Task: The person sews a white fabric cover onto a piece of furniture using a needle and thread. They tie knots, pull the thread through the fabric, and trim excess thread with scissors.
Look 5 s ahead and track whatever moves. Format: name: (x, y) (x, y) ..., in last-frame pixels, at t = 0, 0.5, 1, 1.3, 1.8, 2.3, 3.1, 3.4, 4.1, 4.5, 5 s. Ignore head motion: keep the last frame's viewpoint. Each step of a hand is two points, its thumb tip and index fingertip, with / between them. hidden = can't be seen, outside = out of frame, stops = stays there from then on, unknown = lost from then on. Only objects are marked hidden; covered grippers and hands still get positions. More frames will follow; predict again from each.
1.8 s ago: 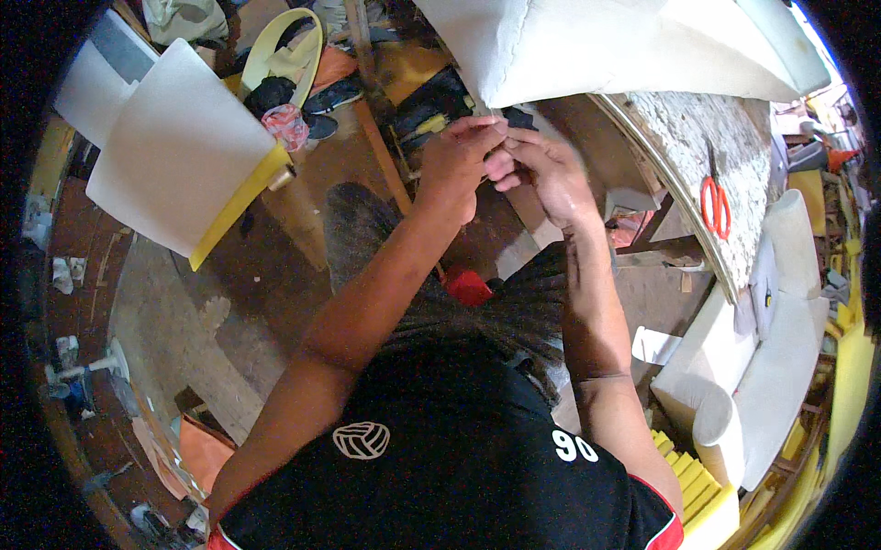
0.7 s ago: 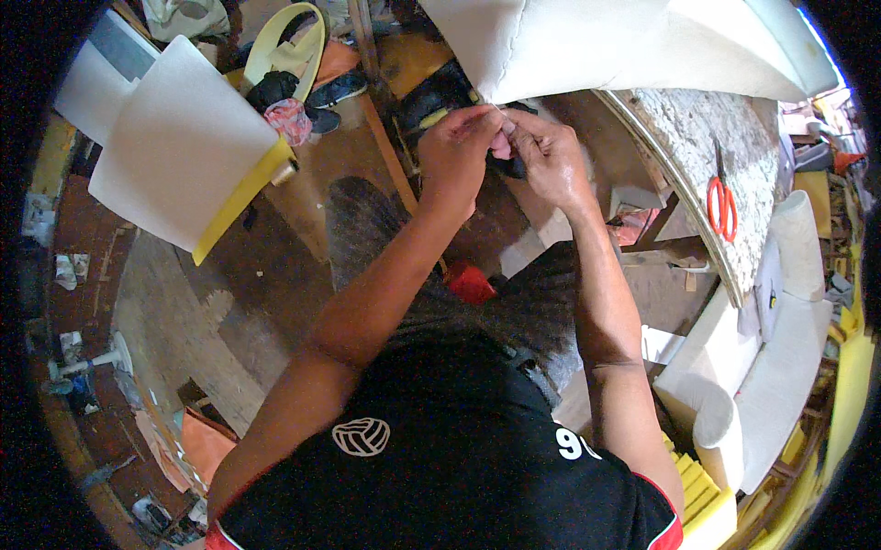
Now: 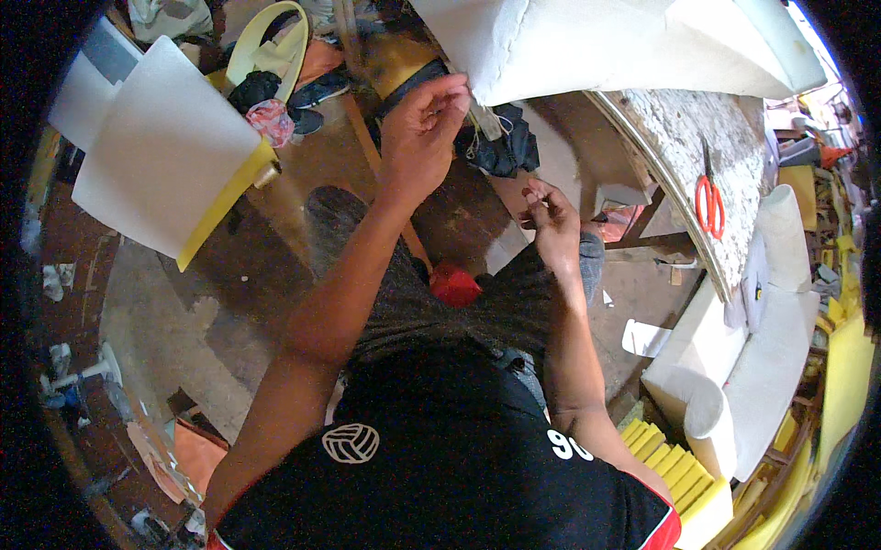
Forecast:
orange-handled scissors: (708, 190) (708, 190) (708, 190) (708, 190) (708, 190) (708, 190) (708, 190) (708, 180) (674, 189) (500, 200) (510, 168)
needle with white thread: (485, 140) (489, 116) (462, 130) (469, 140) (375, 81) (324, 156) (464, 121) (450, 103) (466, 95) stops
left hand: (463, 99)/(458, 83) (465, 91)/(464, 85) (448, 74)/(440, 63) (457, 81)/(453, 81) (213, 60)/(215, 57) (167, 219)/(170, 223) (447, 119)/(451, 104) (441, 107)/(447, 94) (440, 103)/(454, 95) (433, 101)/(444, 95) (434, 102)/(446, 95)
right hand: (531, 194)/(528, 180) (501, 137)/(498, 134) (479, 119)/(474, 116) (490, 197)/(485, 191) (483, 222)/(480, 214) (419, 145)/(402, 132) (478, 227)/(477, 197) (708, 198)/(719, 186) (659, 213)/(673, 188) (488, 213)/(494, 214) (491, 172)/(493, 191)

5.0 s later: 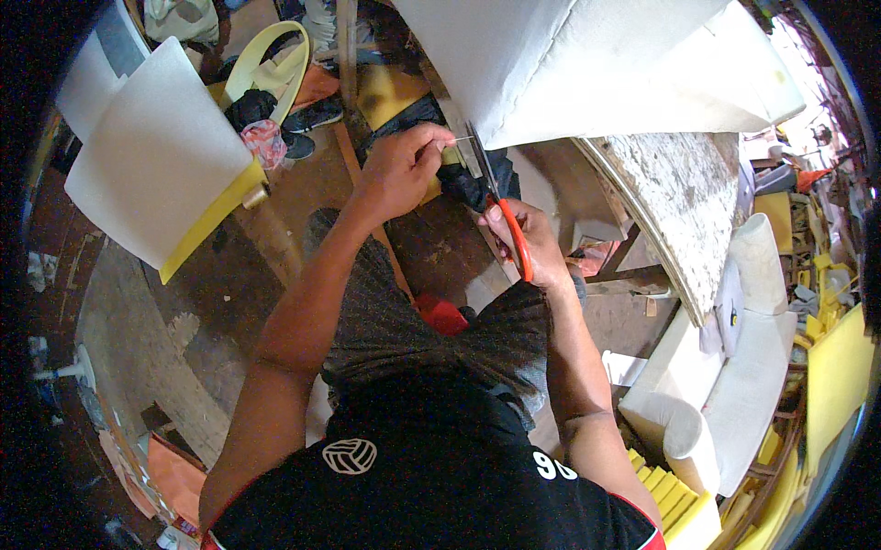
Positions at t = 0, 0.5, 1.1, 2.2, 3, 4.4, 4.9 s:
orange-handled scissors: (502, 208) (490, 230) (696, 233) (697, 240) stops
needle with white thread: (463, 139) (446, 154) hidden hidden (424, 217) (436, 254) (493, 246)
left hand: (440, 142)/(450, 137) (429, 152)/(434, 149) (433, 260)/(435, 259) (391, 225)/(400, 228) (293, 158)/(299, 150) (424, 256)/(429, 252) (483, 250)/(486, 240)
right hand: (486, 210)/(485, 228) (471, 243)/(480, 251) (687, 232)/(690, 243) (500, 272)/(497, 266) (503, 258)/(500, 248) (441, 267)/(433, 263) (500, 255)/(491, 257)

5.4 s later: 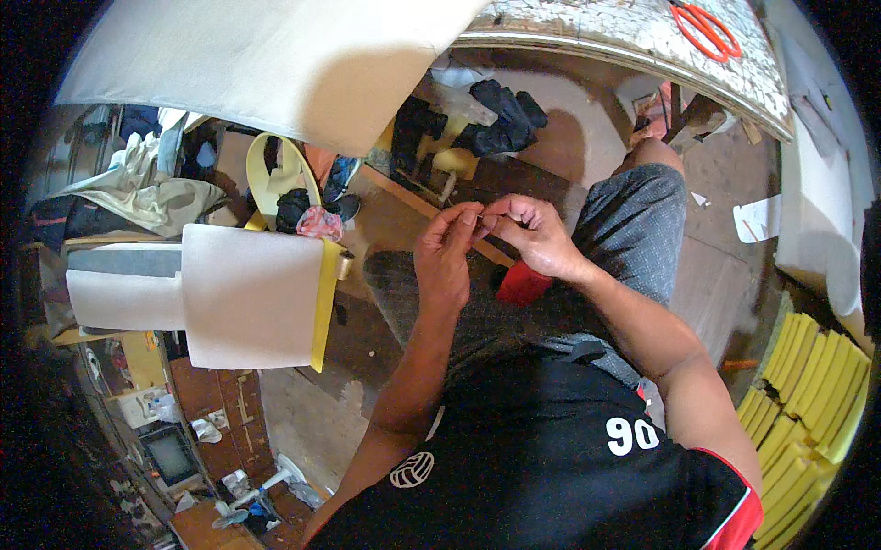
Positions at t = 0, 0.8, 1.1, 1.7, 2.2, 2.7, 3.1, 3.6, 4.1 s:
needle with white thread: (482, 216) (491, 213) (487, 215) (503, 195) (498, 197) (493, 201) (492, 202) (490, 207) (489, 209)
left hand: (468, 212)/(476, 206) (483, 213)/(485, 206) (467, 212)/(478, 207) (500, 229)/(497, 191) (493, 226)/(494, 199) (487, 207)/(488, 199) (483, 216)/(478, 204) stops
right hand: (491, 220)/(485, 224) (499, 222)/(497, 212) (500, 237)/(495, 219) (509, 190)/(505, 189) (509, 207)/(503, 196) (506, 205)/(502, 203) (505, 204)/(502, 199) (501, 208)/(498, 203) (501, 214)/(498, 208)

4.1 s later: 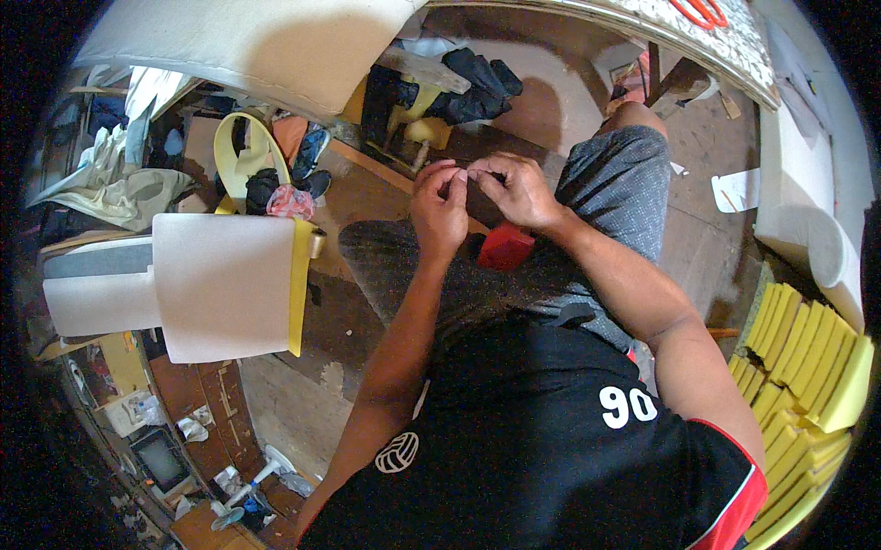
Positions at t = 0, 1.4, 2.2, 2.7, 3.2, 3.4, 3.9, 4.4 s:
orange-handled scissors: (697, 10) (697, 10) (697, 10) outside (617, 80) (545, 224) (512, 213) (514, 219)
needle with white thread: (465, 172) (455, 184) (460, 189) (449, 182) (432, 173) (422, 168) (459, 175) (453, 183)
left hand: (461, 174)/(457, 171) (449, 188)/(449, 183) (460, 197)/(456, 195) (459, 197)/(456, 194) (439, 189)/(437, 187) (425, 179)/(424, 176) (452, 186)/(451, 175) (453, 188)/(449, 185)
right hand: (479, 175)/(475, 170) (459, 192)/(459, 185) outside outside (600, 93)/(622, 81) (522, 230)/(539, 197) (501, 244)/(528, 199) (504, 247)/(529, 217)

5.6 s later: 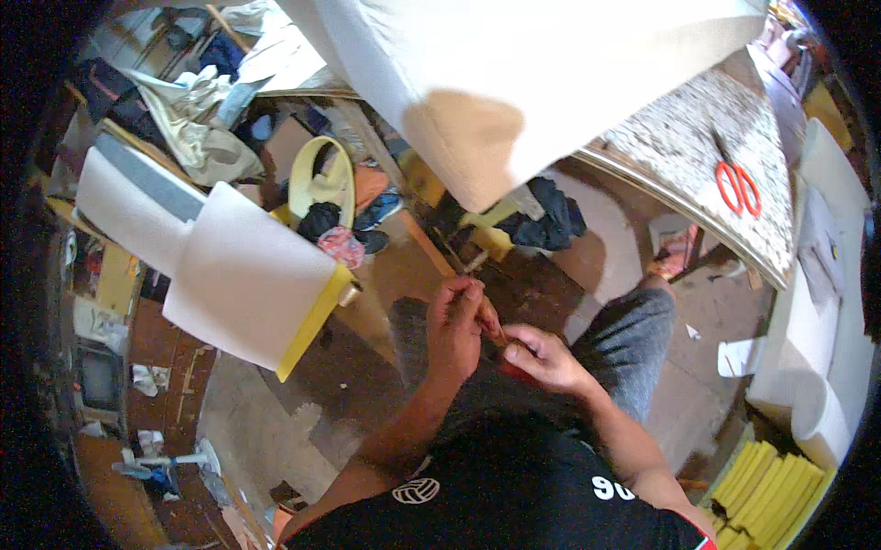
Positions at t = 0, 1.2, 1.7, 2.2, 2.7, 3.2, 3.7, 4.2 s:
needle with white thread: (491, 319) (538, 227) (505, 262) (478, 291) (527, 326) (489, 318) (526, 251) (552, 294)
large white fabric-covered sofa: (523, 76) (543, 32) (485, 81) (466, 65) (436, 41) stops
right hand: (507, 348)/(500, 332) (563, 147)/(536, 170) (486, 141)/(480, 170) (481, 328)/(484, 327) (534, 318)/(534, 325) (548, 327)/(542, 323) (672, 229)/(659, 207) (704, 153)/(697, 130)

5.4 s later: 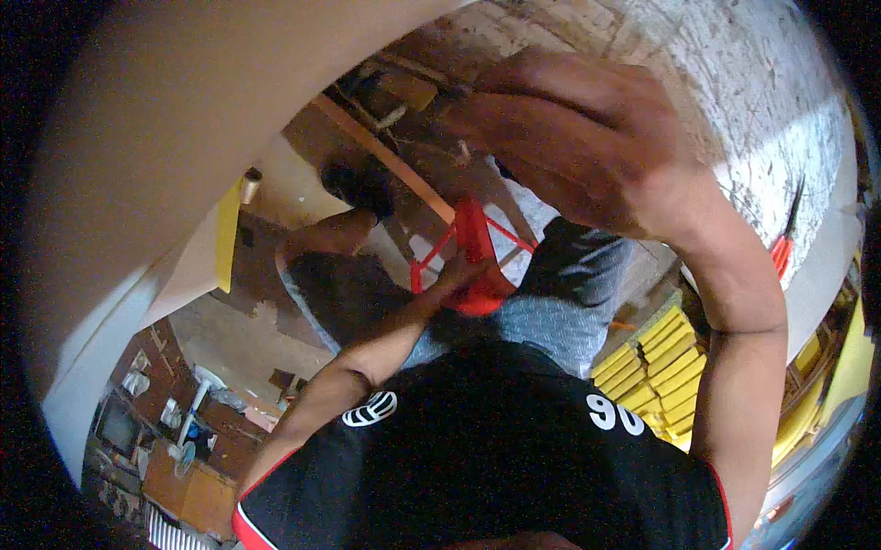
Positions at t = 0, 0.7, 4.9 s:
needle with white thread: (420, 142) (453, 146) hidden
red stool: (476, 268) (457, 214) (535, 481)
left hand: (496, 267)/(471, 246) (445, 205)/(428, 181) outside
right hand: (507, 147)/(473, 122) (469, 63)/(418, 34) (442, 47)/(443, 21)

